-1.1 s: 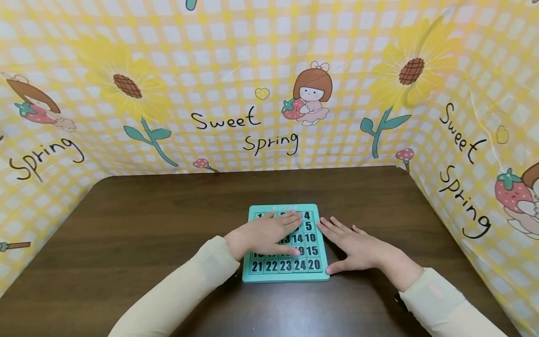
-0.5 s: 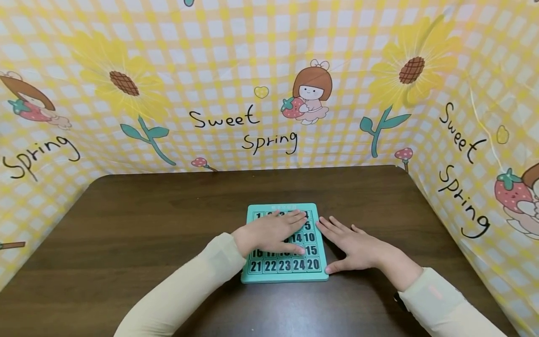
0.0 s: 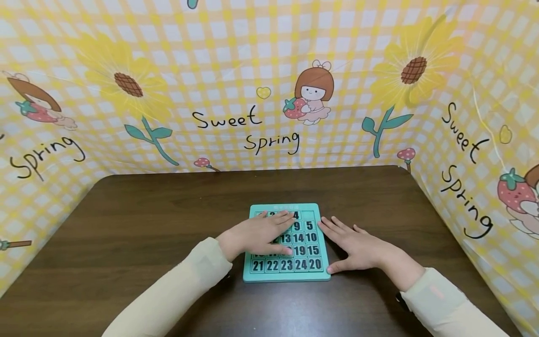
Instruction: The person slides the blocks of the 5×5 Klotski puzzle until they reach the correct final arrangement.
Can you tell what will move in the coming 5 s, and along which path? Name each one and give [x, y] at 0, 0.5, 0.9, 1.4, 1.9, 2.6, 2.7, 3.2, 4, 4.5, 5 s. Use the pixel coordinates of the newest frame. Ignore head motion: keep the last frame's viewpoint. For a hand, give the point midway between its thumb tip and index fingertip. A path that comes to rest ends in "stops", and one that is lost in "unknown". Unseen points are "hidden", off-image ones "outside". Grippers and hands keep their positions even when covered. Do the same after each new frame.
teal number 5 tile: [309, 226] [309, 226] [309, 222] [308, 218] stops
teal number 10 tile: [311, 238] [311, 238] [311, 238] [311, 238] [311, 237] [309, 227] stops
teal number 15 tile: [313, 250] [313, 250] [313, 250] [313, 250] [313, 250] [313, 250] [313, 250] [313, 250] hidden hidden [311, 237]
left hand: [286, 234] [300, 245] unknown

